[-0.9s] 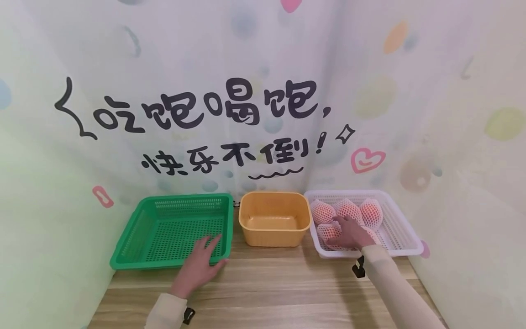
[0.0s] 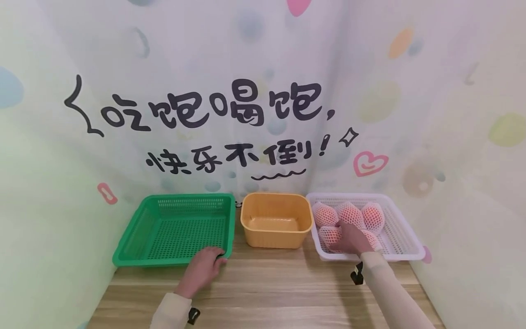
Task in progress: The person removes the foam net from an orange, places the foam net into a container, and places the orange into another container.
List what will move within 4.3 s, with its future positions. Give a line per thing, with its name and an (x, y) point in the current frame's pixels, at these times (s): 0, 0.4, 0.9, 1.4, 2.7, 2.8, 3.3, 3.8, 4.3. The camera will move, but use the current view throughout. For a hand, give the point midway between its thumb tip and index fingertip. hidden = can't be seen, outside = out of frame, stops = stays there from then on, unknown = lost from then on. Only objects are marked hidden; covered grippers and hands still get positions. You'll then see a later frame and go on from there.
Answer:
orange: (332, 238) (334, 236) (337, 227) (331, 226) (293, 252) (289, 254) (282, 265) (277, 272) (277, 275)
white foam net: (331, 238) (333, 236) (336, 226) (330, 225) (292, 250) (289, 252) (281, 263) (277, 270) (277, 274)
left hand: (226, 257) (226, 256) (226, 256) (227, 255) (259, 250) (263, 251) (267, 259) (273, 264) (277, 272)
right hand: (331, 238) (333, 235) (334, 226) (328, 224) (293, 248) (290, 251) (282, 264) (278, 271) (276, 267)

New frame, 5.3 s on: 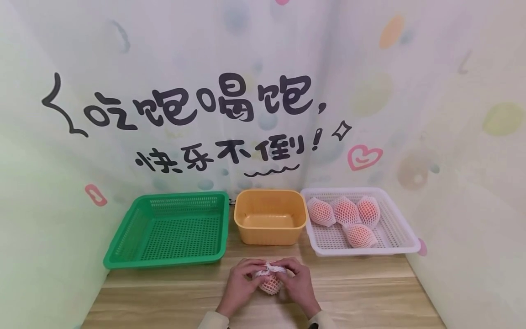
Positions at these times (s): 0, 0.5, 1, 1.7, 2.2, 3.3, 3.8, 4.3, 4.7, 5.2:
right hand: (272, 267) (271, 269) (267, 273) (266, 271) (266, 277) (265, 275) (266, 278) stops

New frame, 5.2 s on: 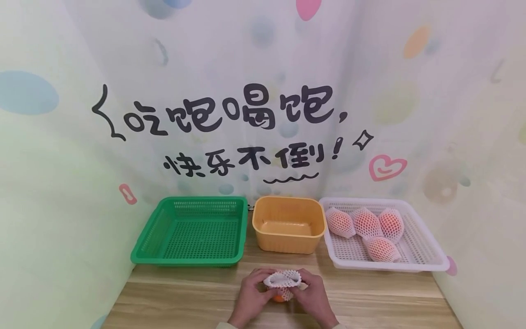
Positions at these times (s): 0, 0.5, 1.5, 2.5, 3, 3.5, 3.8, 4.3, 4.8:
orange: (281, 290) (279, 290) (277, 289) (278, 289) (278, 288) (276, 285) (266, 272) (239, 245) (222, 227)
white foam net: (284, 281) (283, 277) (294, 239) (299, 216) (295, 223) stops
left hand: (280, 283) (279, 280) (281, 288) (281, 288) (281, 287) (279, 282) (268, 268) (239, 240) (224, 222)
right hand: (285, 281) (290, 274) (300, 233) (305, 209) (309, 207) (302, 215) (296, 219) (277, 232) (255, 247)

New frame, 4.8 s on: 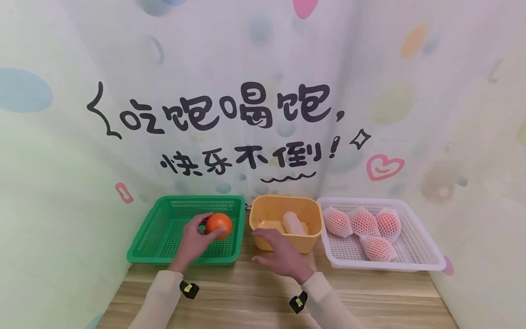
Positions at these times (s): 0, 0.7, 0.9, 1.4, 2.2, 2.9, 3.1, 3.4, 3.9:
orange: (219, 226) (218, 214) (218, 214) (222, 217) stops
left hand: (220, 221) (220, 209) (220, 209) (225, 214) (228, 216) (225, 205) (226, 204) (229, 205) (235, 220)
right hand: (252, 246) (230, 256) (228, 259) (228, 258) (228, 258) (228, 258) (227, 259) (229, 258) (249, 245)

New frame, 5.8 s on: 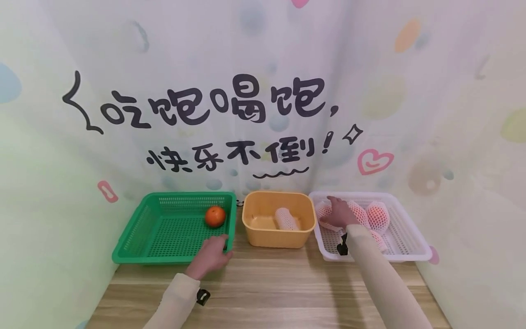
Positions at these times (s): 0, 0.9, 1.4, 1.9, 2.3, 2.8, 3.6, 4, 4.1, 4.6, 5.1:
orange: (327, 214) (327, 214) (329, 210) (331, 206) (324, 207) (309, 218) (287, 252) (282, 264) (281, 266) (279, 275) (279, 277)
white foam net: (326, 213) (326, 213) (328, 209) (331, 205) (323, 206) (309, 217) (287, 252) (282, 263) (282, 265) (280, 274) (279, 277)
left hand: (231, 247) (230, 245) (230, 245) (230, 244) (230, 244) (231, 243) (259, 245) (268, 255) (270, 257) (275, 265) (273, 269)

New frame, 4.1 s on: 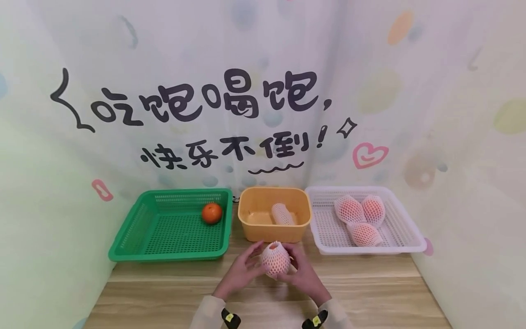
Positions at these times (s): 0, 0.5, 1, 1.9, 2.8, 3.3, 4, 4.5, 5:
orange: (276, 261) (274, 270) (274, 272) stops
white foam net: (276, 260) (274, 269) (274, 272) stops
left hand: (265, 252) (271, 261) (269, 265) (269, 262) (271, 265) (269, 263) (272, 267) stops

